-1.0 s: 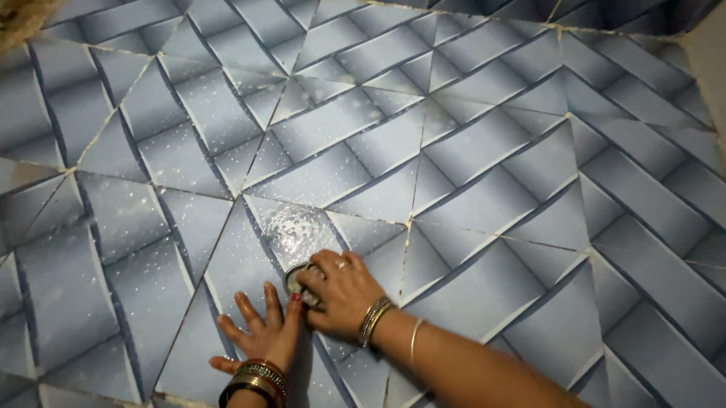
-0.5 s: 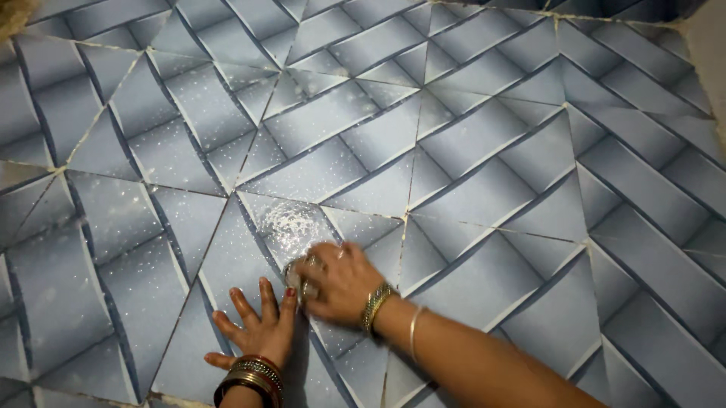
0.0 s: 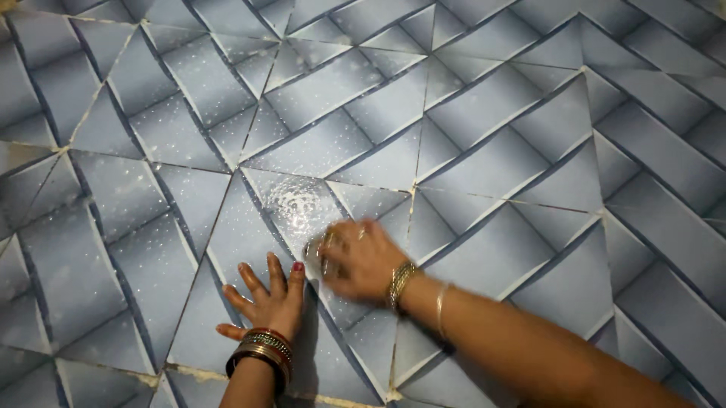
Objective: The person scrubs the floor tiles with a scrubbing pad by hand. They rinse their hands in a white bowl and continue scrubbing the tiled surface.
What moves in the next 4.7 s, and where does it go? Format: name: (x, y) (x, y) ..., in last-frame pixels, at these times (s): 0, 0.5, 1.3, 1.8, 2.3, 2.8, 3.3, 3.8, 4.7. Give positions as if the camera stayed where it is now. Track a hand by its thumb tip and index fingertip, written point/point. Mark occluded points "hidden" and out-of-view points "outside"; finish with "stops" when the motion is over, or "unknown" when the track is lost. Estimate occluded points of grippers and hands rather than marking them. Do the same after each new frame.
round scrubbing pad: (321, 253) (334, 263) (366, 233) (386, 237) (358, 221) (384, 250) (402, 217) (401, 208) (400, 248)
left hand: (302, 271)/(271, 259) (301, 271)/(269, 259) (354, 292)/(333, 260) (353, 284)/(326, 255) (351, 278)/(325, 247) (361, 314)/(339, 285) (363, 304)/(336, 272) (359, 294)/(333, 264) (401, 362)/(349, 267)
right hand: (329, 274)/(324, 238) (339, 288)/(332, 248) (361, 268)/(369, 232) (376, 265)/(386, 223) (350, 243)/(358, 199) (375, 282)/(378, 234) (386, 249)/(394, 206) (391, 239)/(398, 194) (394, 278)/(389, 234)

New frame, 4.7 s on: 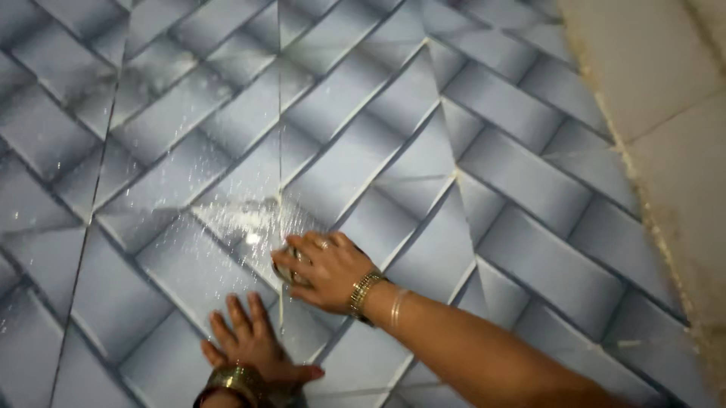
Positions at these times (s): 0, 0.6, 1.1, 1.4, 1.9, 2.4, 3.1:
round scrubbing pad: (293, 264) (309, 236) (316, 233) (348, 294) (347, 270) (335, 297) (290, 238)
left hand: (319, 376)/(250, 297) (322, 364)/(247, 294) (330, 346)/(247, 293) (338, 350)/(261, 283) (355, 320)/(271, 278) (340, 364)/(289, 274) (333, 372)/(257, 305)
right hand: (294, 296)/(278, 254) (308, 270)/(302, 227) (310, 267)/(301, 225) (353, 312)/(327, 277) (348, 300)/(328, 260) (337, 316)/(316, 276) (285, 279)/(277, 235)

